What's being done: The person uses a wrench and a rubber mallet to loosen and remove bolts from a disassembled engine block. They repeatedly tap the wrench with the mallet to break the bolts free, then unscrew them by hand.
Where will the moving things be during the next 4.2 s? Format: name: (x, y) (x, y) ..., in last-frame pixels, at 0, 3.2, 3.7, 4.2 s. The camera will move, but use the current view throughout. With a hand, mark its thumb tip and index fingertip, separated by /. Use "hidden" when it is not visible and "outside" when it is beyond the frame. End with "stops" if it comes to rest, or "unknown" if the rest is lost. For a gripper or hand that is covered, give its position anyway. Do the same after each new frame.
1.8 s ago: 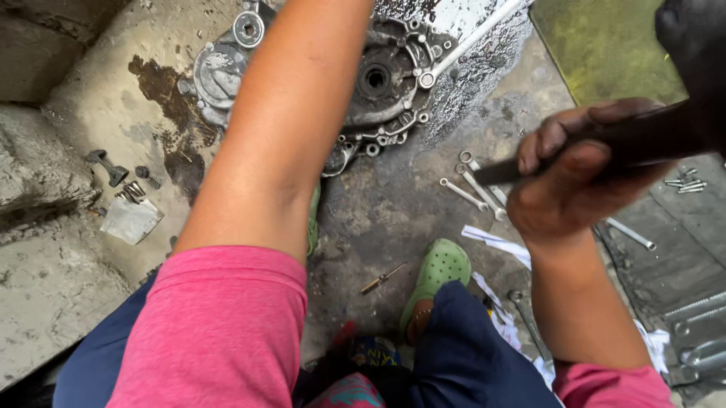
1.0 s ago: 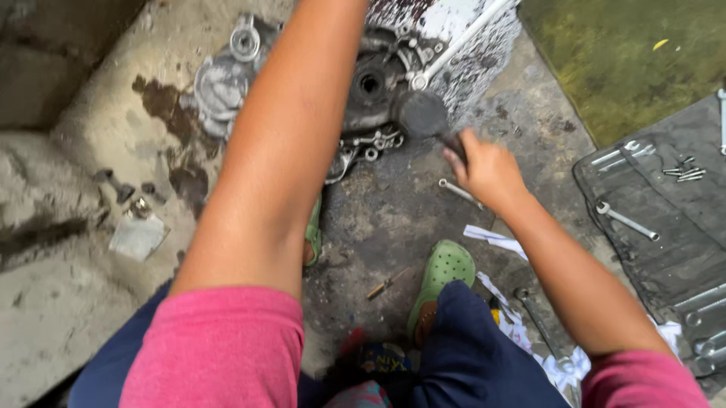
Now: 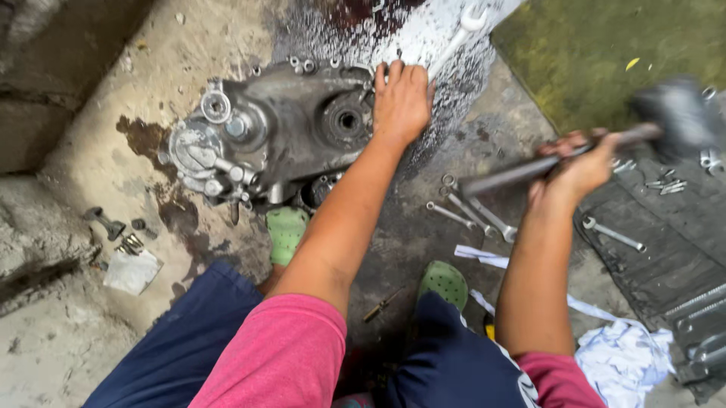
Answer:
black rubber mallet: (624, 138) (442, 140) (600, 87) (534, 75)
large silver combination wrench: (445, 54) hidden hidden (412, 78)
right hand: (602, 130)/(575, 132) (443, 153)/(462, 146) (623, 67)/(580, 72) (553, 47)/(523, 71)

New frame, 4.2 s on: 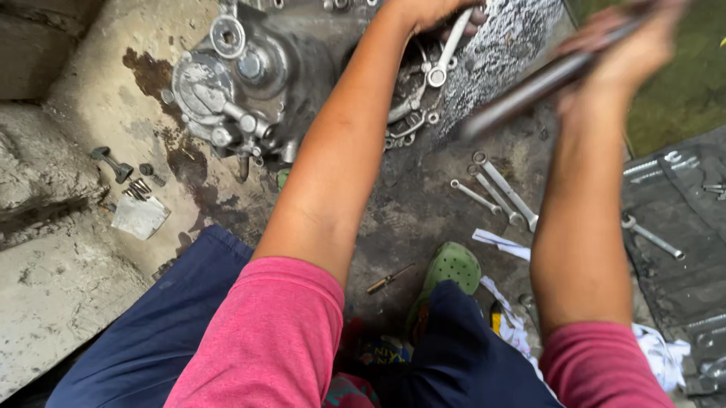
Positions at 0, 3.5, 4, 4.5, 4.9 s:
black rubber mallet: (613, 36) (529, 126) (545, 118) (525, 67) (484, 67)
large silver combination wrench: (459, 28) hidden hidden (420, 17) (421, 31)
right hand: (647, 1)/(601, 29) (493, 140)/(508, 139) (511, 131)/(518, 133) (520, 57)/(506, 81) (469, 40)/(472, 65)

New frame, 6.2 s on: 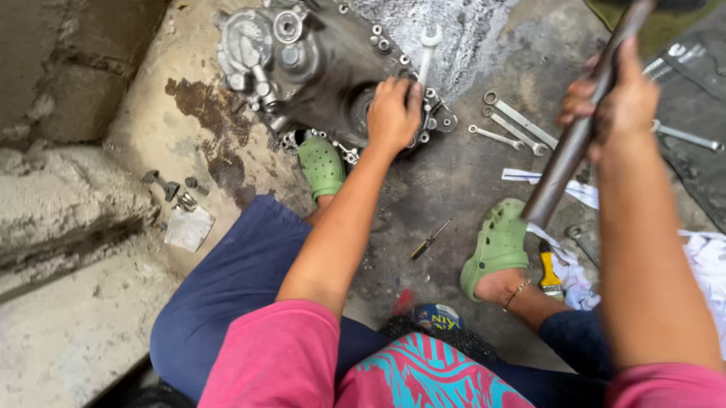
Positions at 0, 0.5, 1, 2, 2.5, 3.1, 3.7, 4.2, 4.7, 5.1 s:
black rubber mallet: (618, 48) (481, 121) (509, 92) (586, 100) (482, 81) (458, 69) (572, 105) (557, 120) (538, 121) (523, 131)
large silver combination wrench: (422, 82) (425, 74) (423, 85) (420, 74) (413, 68) (387, 64) (395, 100) (396, 104) (397, 96) (395, 94)
gray metal engine casing: (335, 79) (331, 89) (330, 85) (328, 98) (327, 82) (325, 82) (331, 105) (332, 99) stops
left hand: (419, 90)/(410, 82) (429, 95)/(419, 81) (429, 102)/(418, 95) (438, 95)/(406, 60) (442, 100)/(399, 64) (435, 89)/(383, 63) (413, 98)/(380, 74) (391, 76)/(397, 84) (390, 69)/(400, 71) (396, 64)/(403, 71)
right hand: (641, 48)/(596, 75) (496, 113)/(475, 134) (526, 93)/(498, 115) (590, 96)/(545, 113) (527, 64)/(499, 88) (467, 62)/(451, 89) (602, 56)/(570, 80) (575, 112)/(547, 126) (554, 119)/(528, 132) (533, 130)/(509, 144)

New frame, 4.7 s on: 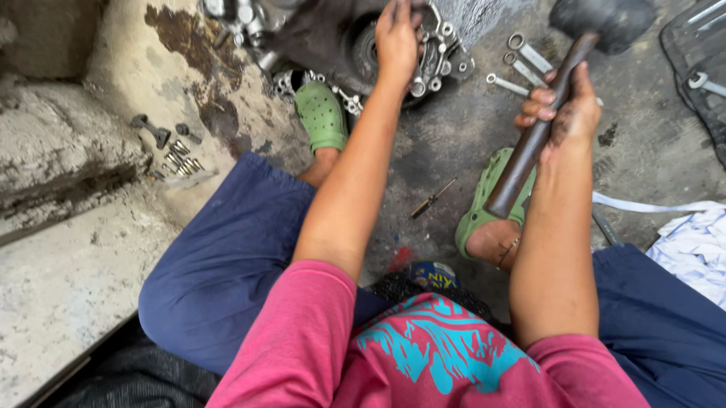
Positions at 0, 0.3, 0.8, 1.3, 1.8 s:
black rubber mallet: (571, 68) (550, 80) (524, 92) (565, 119) (562, 78)
large silver combination wrench: (410, 32) (407, 29) (446, 50) (486, 73) (491, 72)
left hand: outside/(415, 0) outside outside (514, 82)/(505, 76) (524, 74)/(513, 70)
right hand: (590, 66)/(556, 81) (563, 78)/(533, 95) (538, 85)/(509, 101) (581, 108)/(544, 120) (557, 72)/(533, 94)

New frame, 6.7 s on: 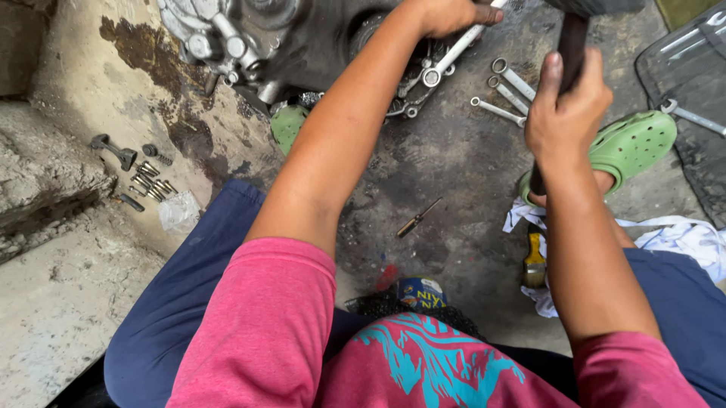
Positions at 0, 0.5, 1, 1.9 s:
black rubber mallet: (571, 45) (500, 128) (583, 96) (569, 72)
large silver combination wrench: (467, 37) hidden hidden (447, 40)
right hand: (556, 67)/(559, 75) (488, 141)/(495, 133) (550, 112)/(537, 121) (561, 83)/(534, 97)

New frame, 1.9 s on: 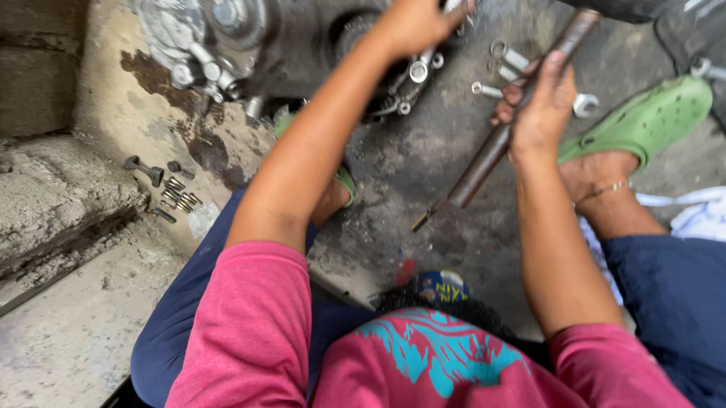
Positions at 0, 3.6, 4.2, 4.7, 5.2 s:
black rubber mallet: (567, 45) (463, 42) (442, 45) (567, 45) (508, 109)
large silver combination wrench: (438, 27) (403, 26) (387, 27) (398, 21) (391, 7)
left hand: (468, 11)/(458, 6) outside (386, 3)/(385, 10) outside outside
right hand: (559, 58)/(533, 76) outside/(467, 14) outside/(439, 24) (586, 30)/(548, 63) (513, 110)/(493, 131)

